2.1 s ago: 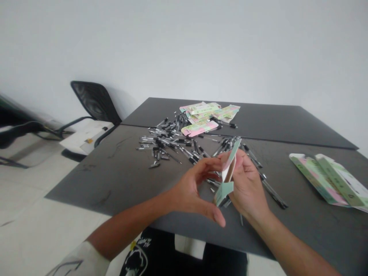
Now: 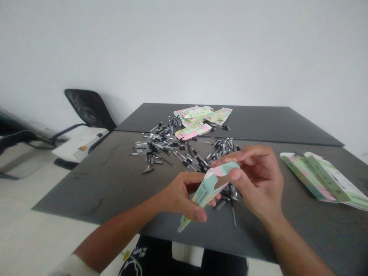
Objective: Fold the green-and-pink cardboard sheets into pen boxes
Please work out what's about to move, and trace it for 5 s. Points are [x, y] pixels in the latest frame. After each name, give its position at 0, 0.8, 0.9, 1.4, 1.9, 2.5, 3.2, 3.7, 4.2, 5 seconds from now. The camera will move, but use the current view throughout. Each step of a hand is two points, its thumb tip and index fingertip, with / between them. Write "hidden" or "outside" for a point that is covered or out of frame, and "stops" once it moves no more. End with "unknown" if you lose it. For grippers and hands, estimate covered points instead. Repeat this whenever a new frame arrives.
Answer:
green-and-pink cardboard pen box: [206, 192] [205, 190] [205, 192] [204, 201] [201, 201] [201, 166] [204, 177] [197, 191] [198, 191] [193, 195]
left hand: [202, 237]/[217, 197] [205, 191]/[196, 158] [207, 194]/[205, 164] [208, 202]/[206, 168] [211, 251]/[220, 189] [213, 192]/[202, 157] [210, 195]/[201, 161] [211, 214]/[216, 188] [210, 213]/[210, 203] [209, 200]/[210, 199]
right hand: [227, 171]/[237, 160] [222, 159]/[218, 153] [221, 163]/[217, 154] [225, 169]/[216, 162] [227, 172]/[215, 166] [202, 181]/[207, 174] [201, 181]/[215, 174] [204, 201]/[206, 168] [209, 170]/[206, 156] [208, 170]/[205, 161]

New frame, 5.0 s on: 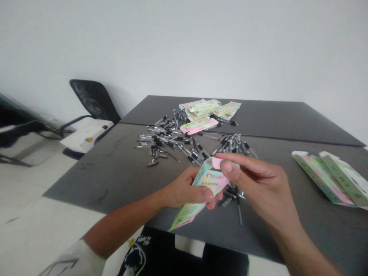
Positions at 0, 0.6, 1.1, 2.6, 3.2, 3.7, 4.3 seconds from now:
green-and-pink cardboard pen box: [201, 192] [195, 192] [195, 188] [218, 191] [207, 177] [203, 177] [200, 188]
left hand: [220, 198]/[218, 196] [213, 190]/[219, 195] [202, 181]/[220, 190] [224, 216]/[207, 169] [222, 201]/[221, 177] [222, 194]/[212, 188] [219, 199]/[215, 192]
right hand: [219, 167]/[216, 157] [217, 172]/[218, 158] [219, 161]/[222, 147] [236, 166]/[232, 167] [226, 161]/[223, 162] [217, 168]/[218, 155] [215, 160]/[213, 155]

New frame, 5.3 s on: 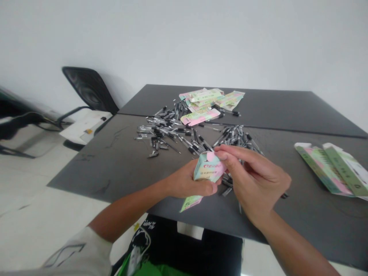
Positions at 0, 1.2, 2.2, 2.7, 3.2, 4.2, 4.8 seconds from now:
green-and-pink cardboard pen box: [204, 176] [195, 182] [188, 166] [197, 155] [231, 139] [220, 161] [222, 151]
left hand: [221, 191]/[215, 185] [215, 193]/[210, 191] [186, 143]/[197, 132] unknown
right hand: [220, 153]/[222, 146] [216, 174]/[211, 162] [203, 175]/[214, 130] [201, 161]/[203, 138] [230, 143]/[230, 139] [196, 197]/[205, 147] [221, 166]/[217, 157]

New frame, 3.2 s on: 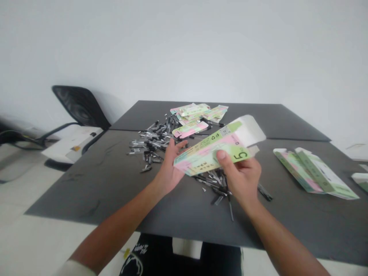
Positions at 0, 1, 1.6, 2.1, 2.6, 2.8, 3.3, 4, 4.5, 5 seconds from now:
green-and-pink cardboard pen box: [217, 150] [208, 170] [211, 160] outside [350, 171] [337, 164] [326, 158] stops
green-and-pink cardboard pen box: [190, 130] [190, 130] [190, 130] [190, 130] [190, 130] [190, 130] [190, 130] [184, 130] [189, 125] [208, 125]
right hand: [214, 154]/[215, 150] [187, 205]/[193, 159] [209, 175]/[206, 167] outside [360, 166]/[367, 164] [348, 169]/[352, 169] outside [187, 136]/[185, 129] [186, 130]/[185, 125] [200, 127]/[199, 126]

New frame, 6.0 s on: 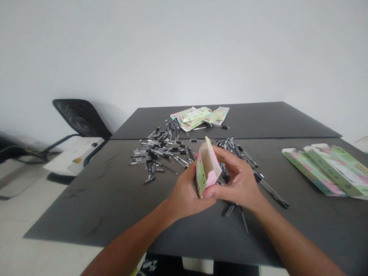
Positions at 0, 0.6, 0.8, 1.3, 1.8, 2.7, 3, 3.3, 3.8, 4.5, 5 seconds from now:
green-and-pink cardboard pen box: [206, 169] [206, 161] [210, 177] [203, 183] [195, 185] [204, 196] [211, 198] [207, 193] [196, 175] [196, 173] [189, 174]
left hand: [213, 192]/[209, 171] [219, 188]/[196, 153] [213, 194]/[191, 154] [195, 175]/[193, 156] [201, 187]/[181, 158] [229, 245]/[204, 166] [223, 234]/[203, 170] [213, 213]/[197, 164] [207, 182]/[192, 151] [199, 176]/[196, 148] [198, 175]/[194, 147]
right hand: [202, 199]/[203, 146] [212, 167]/[218, 148] [219, 158]/[217, 145] [218, 167]/[228, 154] [207, 178]/[212, 166] [194, 236]/[218, 183] unknown

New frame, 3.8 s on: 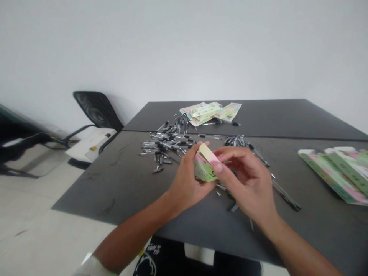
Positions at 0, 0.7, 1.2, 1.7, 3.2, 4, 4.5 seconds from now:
green-and-pink cardboard pen box: [206, 165] [208, 163] [202, 164] [205, 163] [208, 171] [205, 174] [208, 171]
left hand: [215, 176]/[203, 144] [207, 169]/[207, 140] [206, 168]/[204, 139] [208, 170]/[205, 137] [215, 179]/[212, 148] [212, 175]/[215, 152] [213, 174]/[216, 152]
right hand: [214, 165]/[215, 160] [218, 160]/[210, 143] [214, 162]/[207, 141] [205, 169]/[207, 139] [210, 166]/[203, 144] [213, 164]/[204, 146] [220, 154]/[216, 145]

